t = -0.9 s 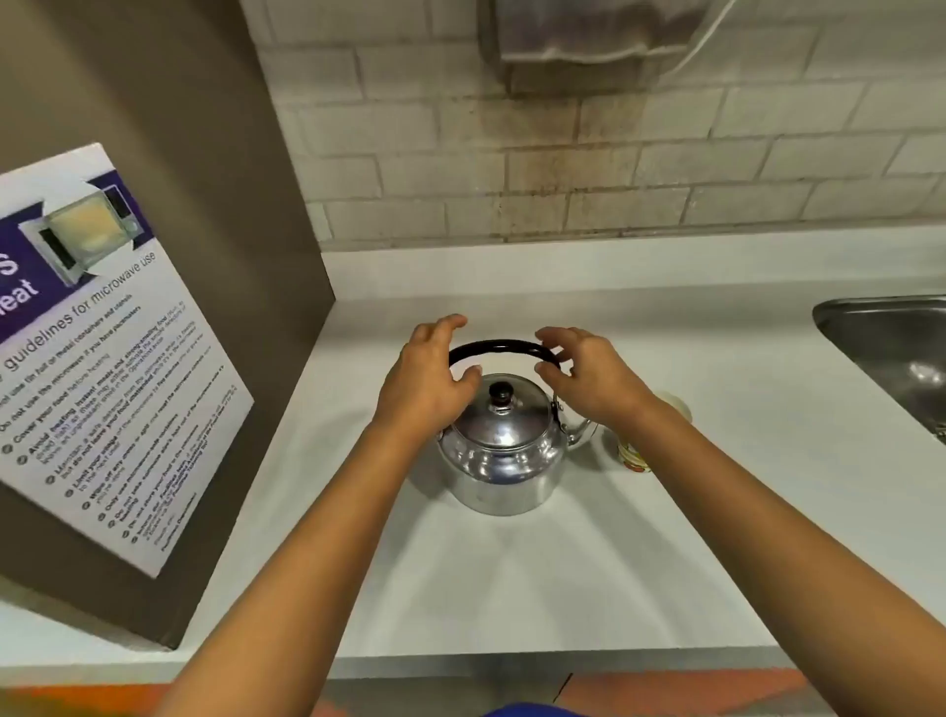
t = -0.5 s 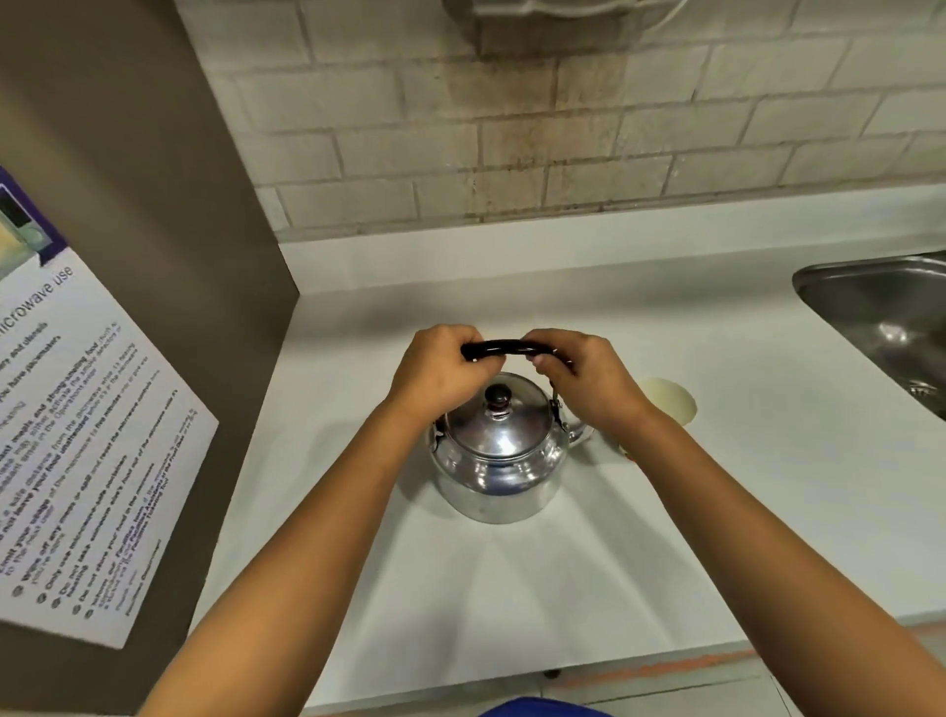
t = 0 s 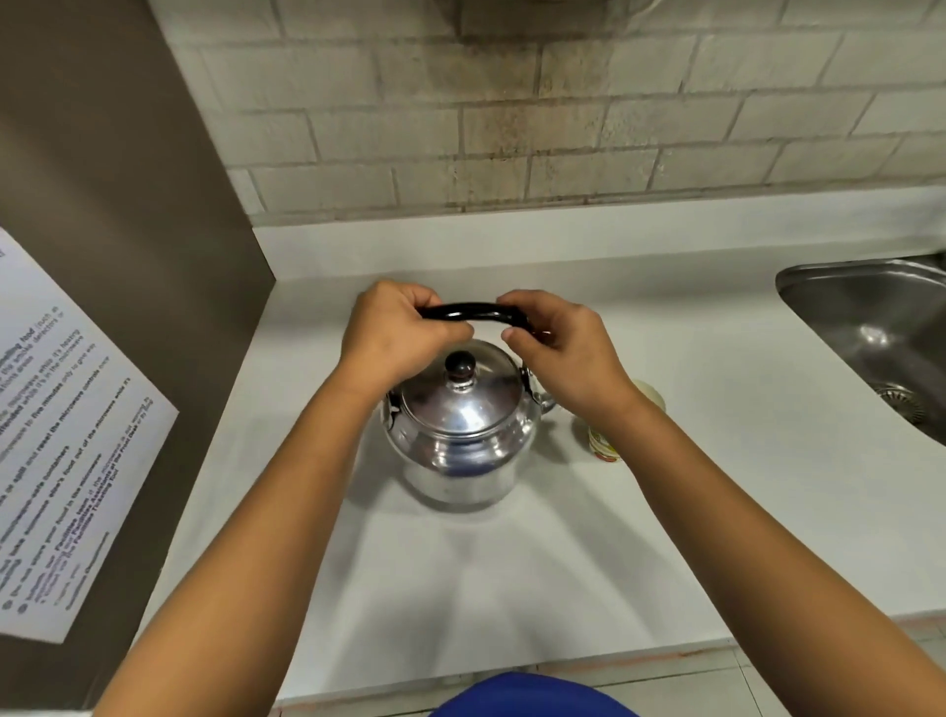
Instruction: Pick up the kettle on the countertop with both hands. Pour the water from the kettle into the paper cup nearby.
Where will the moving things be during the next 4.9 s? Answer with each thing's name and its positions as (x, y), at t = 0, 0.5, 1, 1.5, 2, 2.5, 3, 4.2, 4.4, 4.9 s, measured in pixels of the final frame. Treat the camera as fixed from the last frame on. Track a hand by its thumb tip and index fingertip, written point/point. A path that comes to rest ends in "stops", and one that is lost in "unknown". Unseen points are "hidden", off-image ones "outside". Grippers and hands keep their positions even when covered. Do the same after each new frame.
silver metal kettle with black handle: (463, 418) (470, 412) (488, 407) (496, 401) (500, 399) (506, 400) (511, 394) (516, 383) stops
left hand: (467, 329)/(457, 333) (475, 324)/(468, 331) (509, 322)/(495, 330) (533, 317)/(524, 319) (553, 315)/(548, 315) (563, 311)/(544, 308) (585, 306)/(559, 298) (591, 293)/(574, 286) stops
right hand: (503, 338)/(498, 296) (502, 442)/(541, 376) (498, 455)/(553, 384) (505, 447)/(552, 389) (507, 448)/(557, 390) (513, 446)/(554, 391) (518, 438)/(555, 384) (518, 426)/(546, 372) stops

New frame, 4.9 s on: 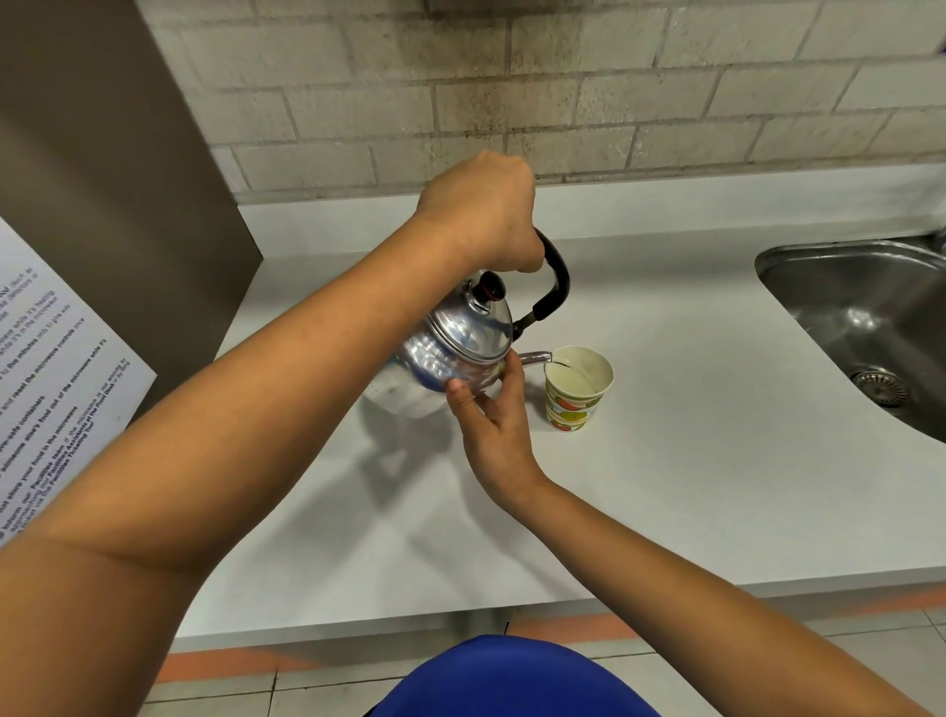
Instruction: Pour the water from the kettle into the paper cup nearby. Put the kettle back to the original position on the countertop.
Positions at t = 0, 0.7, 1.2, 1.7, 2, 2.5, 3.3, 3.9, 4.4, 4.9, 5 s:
silver metal kettle with black handle: (452, 340) (451, 337) (452, 337) (450, 338) (444, 341) (418, 363) (409, 403) stops
left hand: (524, 252)/(511, 244) (522, 248)/(510, 239) (523, 247)/(510, 238) (523, 248)/(511, 238) (511, 249)/(496, 246) (442, 275)/(429, 278) (411, 328)/(399, 329) (409, 335)/(397, 335) (409, 331)/(397, 334) (396, 324)/(389, 334) (398, 320)/(388, 337)
right hand: (450, 381)/(483, 334) (448, 377)/(482, 330) (448, 377)/(483, 332) (447, 379)/(481, 333) (444, 380)/(485, 332) (424, 406)/(479, 351) (419, 441)/(462, 379) (423, 445)/(467, 385) (421, 447)/(468, 388) (442, 308)/(435, 293) (442, 309)/(428, 306)

